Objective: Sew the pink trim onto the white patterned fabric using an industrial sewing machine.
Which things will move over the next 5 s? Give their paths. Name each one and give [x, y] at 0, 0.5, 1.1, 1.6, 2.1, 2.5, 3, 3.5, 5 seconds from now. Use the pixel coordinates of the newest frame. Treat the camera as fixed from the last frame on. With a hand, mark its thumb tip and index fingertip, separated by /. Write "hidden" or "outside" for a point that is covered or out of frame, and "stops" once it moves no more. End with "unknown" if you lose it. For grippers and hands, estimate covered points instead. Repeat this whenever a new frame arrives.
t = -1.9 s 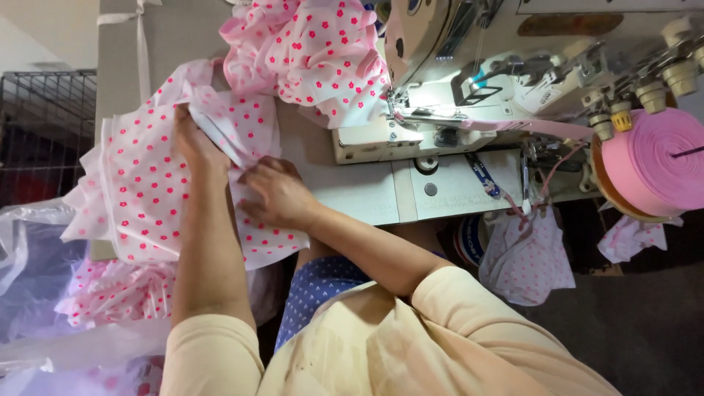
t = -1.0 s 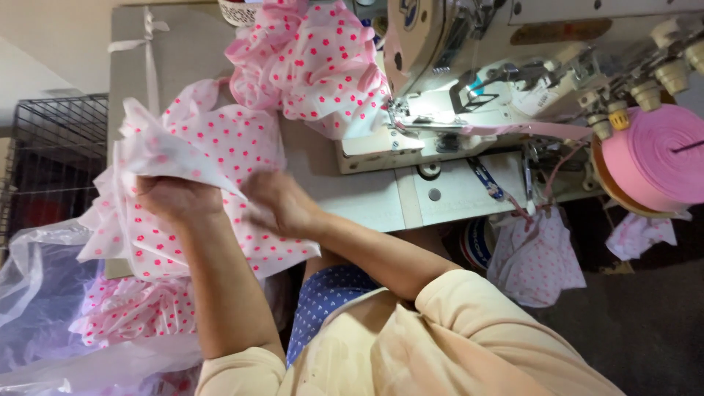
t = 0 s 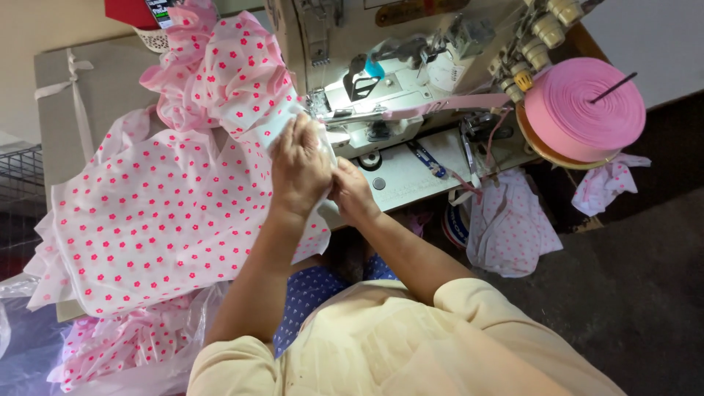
white fabric piece with pink flowers: [262, 198] [287, 192] [312, 169] [301, 145] [273, 119] [243, 89] [235, 85] stops
white fabric piece with pink flowers: [137, 231] [137, 231] [137, 231] [137, 231] [137, 231] [137, 231] [139, 223] [142, 216] [279, 241]
left hand: [321, 144]/[316, 122] [321, 158]/[330, 144] [318, 180]/[314, 174] [267, 168]/[276, 163] [309, 150]/[309, 129] [303, 117]/[289, 94] [178, 147]/[174, 141] [188, 154]/[193, 149] [262, 245]/[271, 233]
right hand: [329, 167]/[323, 168] [324, 171]/[320, 169] [332, 162]/[335, 167] [334, 165]/[333, 163] [317, 165]/[317, 167] [326, 158]/[324, 166] [248, 186]/[243, 184] [209, 128]/[200, 108] [284, 218]/[270, 220]

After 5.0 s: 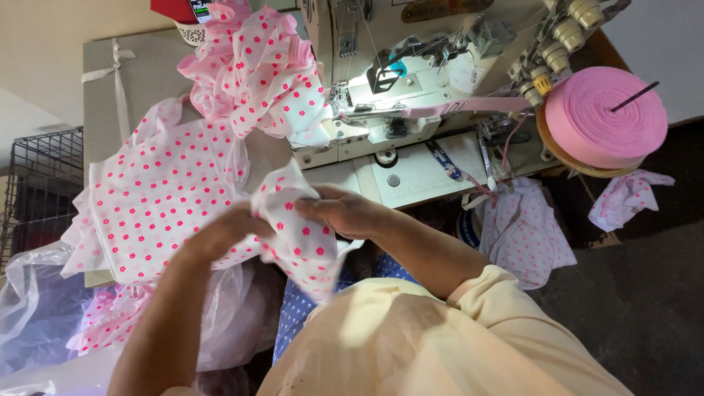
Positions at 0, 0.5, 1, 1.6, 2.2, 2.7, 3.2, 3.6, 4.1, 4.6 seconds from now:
white fabric piece with pink flowers: [295, 229] [282, 172] [286, 173] [320, 176] [320, 167] [324, 167] [318, 151] [314, 115] [280, 91] [277, 93]
left hand: [278, 231]/[288, 221] [333, 164]/[347, 139] [345, 154]/[343, 129] [335, 148]/[345, 136] [338, 139]/[343, 125] [302, 201]/[301, 193] [275, 156]/[285, 145] [299, 85]/[297, 66] [328, 129]/[319, 103] [265, 108]/[267, 104]
right hand: [302, 205]/[289, 206] [332, 171]/[328, 167] [341, 182]/[336, 174] [328, 194]/[323, 187] [343, 176]/[339, 182] [353, 167]/[352, 166] [360, 167]/[356, 168] [328, 155]/[328, 149] [338, 149]/[334, 154] [333, 165]/[330, 174]

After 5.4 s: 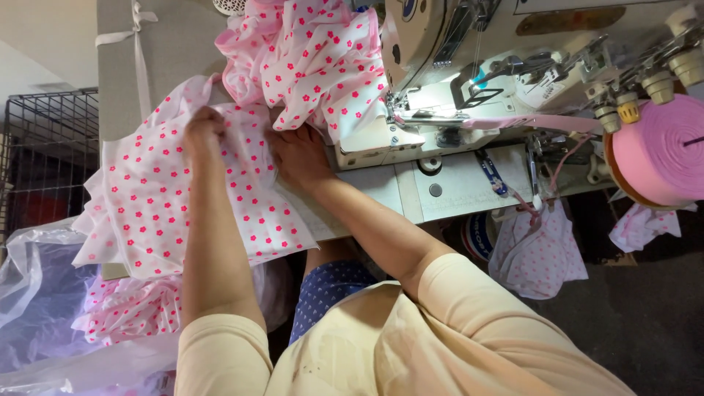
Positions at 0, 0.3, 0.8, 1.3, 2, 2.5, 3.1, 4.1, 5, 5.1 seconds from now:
white fabric piece with pink flowers: [192, 187] [189, 170] [326, 194] [341, 194] [372, 199] [377, 195] [390, 172] [348, 101] [330, 82] [330, 82]
left hand: [221, 132]/[222, 126] [217, 153]/[214, 149] [394, 161]/[400, 142] [403, 158]/[402, 131] [393, 153]/[402, 145] [398, 153]/[408, 137] [354, 202]/[369, 192] [384, 126]/[372, 100] [258, 137]/[245, 128] [275, 141]/[260, 134]
right hand: [274, 154]/[268, 136] [259, 195]/[254, 188] [391, 165]/[381, 162] [393, 164]/[390, 173] [399, 165]/[392, 169] [395, 185]/[401, 196] [417, 172]/[416, 178] [400, 155]/[397, 165] [275, 169]/[271, 156] [274, 169]/[271, 153]

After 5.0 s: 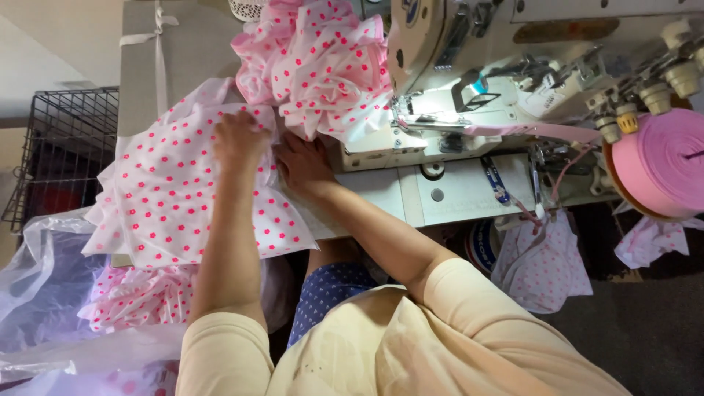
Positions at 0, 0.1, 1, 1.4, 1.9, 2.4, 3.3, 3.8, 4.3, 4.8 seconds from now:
white fabric piece with pink flowers: [198, 185] [197, 184] [352, 215] [350, 203] [374, 203] [388, 192] [401, 170] [391, 132] [349, 101] [324, 112]
left hand: [262, 133]/[251, 125] [279, 137]/[265, 131] [365, 161]/[371, 150] [394, 161]/[397, 131] [396, 146]/[403, 135] [392, 151]/[405, 138] [341, 168]/[354, 163] [388, 150]/[398, 135] [376, 114]/[365, 83] [280, 117]/[281, 105]
right hand: [278, 165]/[274, 152] [277, 165]/[274, 149] [386, 175]/[359, 171] [383, 181]/[377, 179] [380, 164]/[388, 165] [380, 195]/[380, 197] [411, 167]/[412, 173] [379, 170]/[379, 169] [396, 155]/[393, 164] [335, 142]/[339, 140]

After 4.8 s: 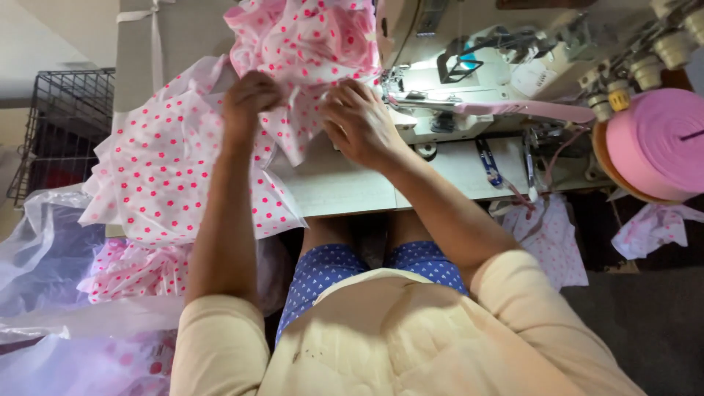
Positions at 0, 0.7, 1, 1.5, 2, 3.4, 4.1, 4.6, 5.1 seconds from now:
white fabric piece with pink flowers: [308, 82] [328, 62] [328, 62] [328, 62] [328, 62] hidden hidden hidden hidden
white fabric piece with pink flowers: [187, 165] [203, 164] [207, 158] [334, 177] [339, 169] [374, 155] [357, 112] [332, 94] [321, 59]
left hand: [273, 96]/[275, 84] [175, 123]/[175, 125] [195, 128]/[178, 113] [373, 131]/[386, 115] [390, 130]/[392, 106] [342, 196]/[348, 189] [327, 72]/[335, 73] [378, 117]/[377, 90] [349, 78]/[354, 58]
right hand: [325, 120]/[329, 117] [249, 172]/[248, 137] [243, 160]/[244, 124] [363, 172]/[358, 170] [374, 165]/[369, 162] [392, 157]/[393, 155] [379, 136]/[377, 137] [378, 139]/[377, 145] [370, 149]/[368, 159]

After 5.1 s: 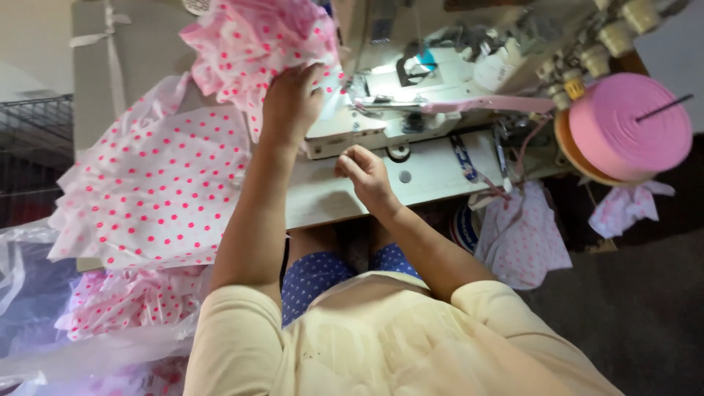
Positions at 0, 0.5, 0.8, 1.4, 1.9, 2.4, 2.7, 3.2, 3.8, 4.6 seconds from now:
white fabric piece with pink flowers: [165, 187] [169, 184] [172, 185] [259, 182] [325, 185] [319, 207] [285, 173] [294, 172] [327, 162] [311, 118]
left hand: [313, 87]/[315, 67] [218, 111]/[215, 114] [155, 128]/[142, 116] [269, 120]/[260, 102] [329, 136]/[354, 107] [273, 199]/[274, 198] [328, 151]/[342, 129] [360, 137]/[360, 108] [349, 137]/[350, 133] [321, 101]/[306, 74]
right hand: [340, 156]/[340, 167] [241, 156]/[244, 134] [218, 178]/[220, 141] [293, 212]/[290, 210] [340, 154]/[337, 150] [348, 161]/[338, 168] [350, 137]/[346, 143] [355, 158]/[347, 152] [356, 156]/[353, 161] [350, 146]/[347, 144]

